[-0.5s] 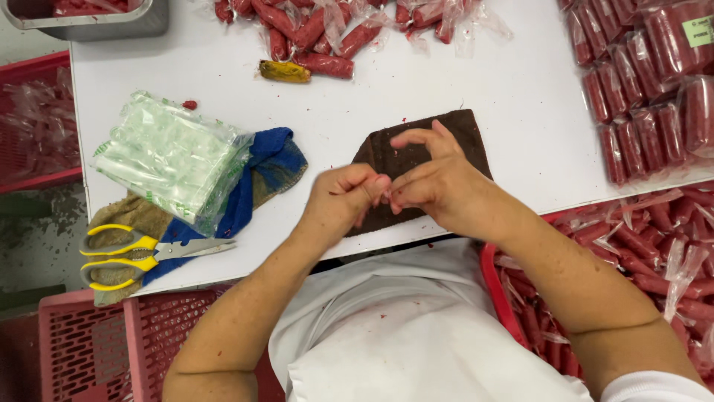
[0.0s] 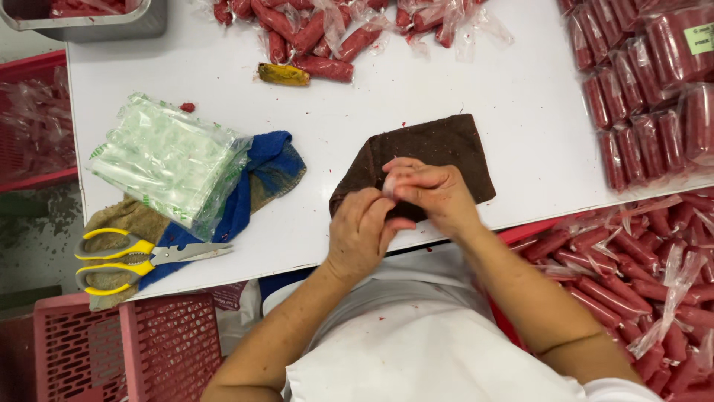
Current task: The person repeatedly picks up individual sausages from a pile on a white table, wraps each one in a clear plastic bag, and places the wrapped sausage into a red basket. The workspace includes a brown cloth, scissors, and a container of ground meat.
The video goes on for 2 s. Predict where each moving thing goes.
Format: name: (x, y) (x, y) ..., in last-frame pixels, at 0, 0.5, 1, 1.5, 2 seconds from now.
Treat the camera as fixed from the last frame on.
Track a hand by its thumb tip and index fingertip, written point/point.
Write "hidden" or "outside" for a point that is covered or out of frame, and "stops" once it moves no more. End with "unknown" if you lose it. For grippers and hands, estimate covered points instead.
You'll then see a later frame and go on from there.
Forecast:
red sausage in clear plastic: (392, 189) (397, 177) (374, 214) hidden hidden
red sausage in clear plastic: (358, 41) (358, 41) (358, 41) (369, 26) (420, 187)
left hand: (409, 218)/(394, 196) (393, 203)/(378, 159) (382, 173)/(389, 176) (387, 36)/(364, 23) (423, 190)/(416, 164)
right hand: (396, 195)/(391, 187) (391, 182)/(398, 171) (382, 210)/(377, 221) (592, 282)/(585, 258) (432, 135)/(416, 136)

